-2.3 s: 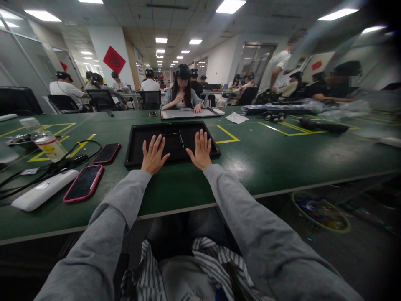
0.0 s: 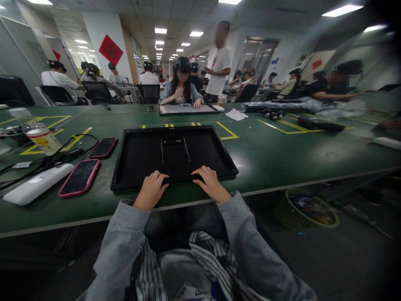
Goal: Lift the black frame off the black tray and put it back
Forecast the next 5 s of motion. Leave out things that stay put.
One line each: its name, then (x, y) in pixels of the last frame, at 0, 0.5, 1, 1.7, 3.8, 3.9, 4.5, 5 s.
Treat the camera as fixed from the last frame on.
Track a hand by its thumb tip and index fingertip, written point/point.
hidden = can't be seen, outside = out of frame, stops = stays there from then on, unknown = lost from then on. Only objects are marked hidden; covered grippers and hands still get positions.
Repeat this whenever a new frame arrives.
thin black rectangular frame: (174, 153) (173, 150) (170, 128) (171, 139) (163, 122) (156, 126) (172, 135) (171, 139)
black plastic tray: (174, 155) (173, 152) (170, 129) (171, 140) stops
left hand: (167, 184)/(168, 178) (166, 174)/(169, 175) (166, 145)/(167, 140) (165, 152)/(166, 155) (115, 132)/(111, 133) (103, 135)/(101, 140) (130, 141)/(127, 141) (130, 145)/(126, 146)
right hand: (194, 179)/(192, 175) (199, 175)/(185, 167) (187, 145)/(181, 139) (191, 149)/(186, 151) (219, 134)/(226, 125) (210, 135)/(214, 125) (219, 142)/(220, 135) (215, 142)/(216, 136)

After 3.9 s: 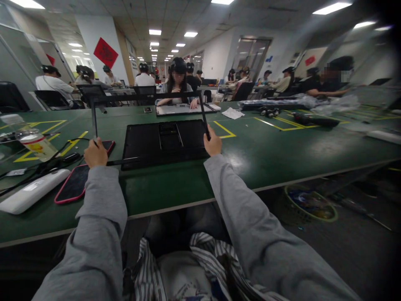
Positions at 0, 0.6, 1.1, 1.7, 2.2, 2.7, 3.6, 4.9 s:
thin black rectangular frame: (152, 128) (169, 137) (169, 140) (168, 140) (168, 141) (176, 138) (193, 126) (171, 139)
black plastic tray: (169, 143) (169, 143) (169, 143) (169, 143) (169, 143) (176, 140) (195, 129) (171, 141)
left hand: (99, 139)/(97, 144) (126, 144)/(123, 144) (128, 148)/(123, 148) (128, 148)/(123, 148) (128, 153)/(123, 159) (139, 155)/(132, 159) (176, 144)/(174, 146) (130, 153)/(124, 153)
right hand: (207, 135)/(211, 125) (217, 141)/(217, 134) (212, 142)/(214, 136) (214, 141)/(214, 136) (219, 137)/(220, 132) (187, 144)/(186, 136) (177, 154)/(175, 144) (216, 144)/(218, 138)

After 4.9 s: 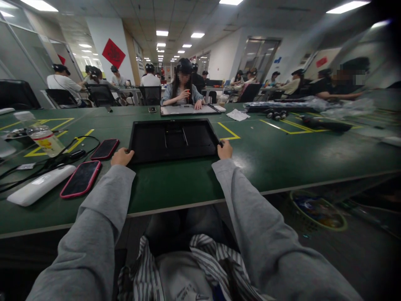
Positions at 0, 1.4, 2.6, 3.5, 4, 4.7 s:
left hand: (134, 151)/(128, 151) (128, 144)/(126, 145) (130, 150)/(126, 153) (155, 155)/(155, 148) (160, 162)/(156, 158) (163, 148)/(160, 145)
right hand: (220, 146)/(222, 140) (222, 142)/(223, 131) (218, 147)/(217, 138) (198, 148)/(196, 143) (191, 154)/(191, 151) (185, 145)/(186, 142)

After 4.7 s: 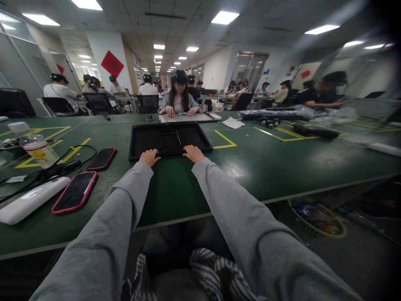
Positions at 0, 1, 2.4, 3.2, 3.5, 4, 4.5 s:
left hand: (161, 156)/(157, 153) (130, 156)/(128, 157) (130, 156)/(128, 157) (130, 155)/(127, 156) (131, 155)/(126, 155) (130, 154)/(127, 154) (135, 145)/(132, 145)
right hand: (183, 153)/(184, 150) (213, 149)/(213, 143) (213, 148)/(212, 141) (214, 148)/(213, 141) (213, 147)/(212, 140) (212, 147)/(212, 140) (207, 140)/(206, 135)

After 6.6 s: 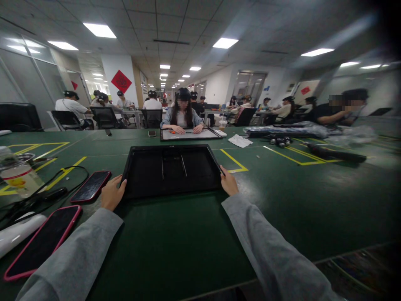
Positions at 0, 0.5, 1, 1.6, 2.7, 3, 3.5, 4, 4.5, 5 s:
thin black rectangular frame: (172, 169) (172, 170) (171, 170) (189, 160) (171, 172) (171, 171) (172, 142) (171, 169) stops
black plastic tray: (172, 171) (172, 171) (171, 171) (189, 161) (171, 173) stops
left hand: (125, 180)/(125, 176) (125, 182)/(123, 178) (125, 180)/(124, 179) (152, 173)/(149, 171) (124, 183)/(120, 180) (124, 180)/(122, 177) (118, 175)/(108, 166) (125, 180)/(123, 177) (124, 181)/(121, 176) (125, 184)/(121, 178)
right hand: (222, 174)/(221, 165) (220, 174)/(219, 166) (221, 173)/(221, 165) (206, 179)/(202, 172) (221, 177)/(222, 169) (221, 176)/(220, 167) (232, 166)/(240, 153) (221, 176)/(220, 167) stops

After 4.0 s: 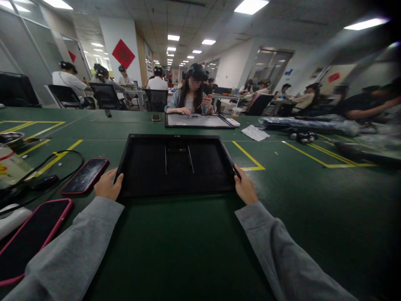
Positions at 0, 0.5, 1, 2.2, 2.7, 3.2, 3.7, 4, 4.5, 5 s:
thin black rectangular frame: (177, 163) (176, 164) (178, 165) (177, 173) (177, 153) (178, 150) (178, 174) (177, 160) stops
black plastic tray: (177, 166) (177, 166) (177, 166) (177, 174) (177, 155) (178, 152) (178, 176) (177, 162) stops
left hand: (122, 174)/(120, 169) (121, 174)/(118, 168) (123, 177)/(119, 170) (166, 211)/(160, 205) (168, 180)/(164, 175) (168, 166)/(161, 172) (169, 196)/(162, 202) (181, 185)/(172, 188) (167, 179)/(160, 184) (138, 166)/(131, 153)
right hand: (235, 176)/(235, 165) (234, 176)/(234, 165) (235, 175)/(234, 165) (206, 212)/(203, 201) (199, 177)/(194, 174) (191, 167)/(196, 170) (199, 192)/(201, 197) (203, 173)/(204, 178) (198, 176)/(199, 180) (229, 167)/(232, 156)

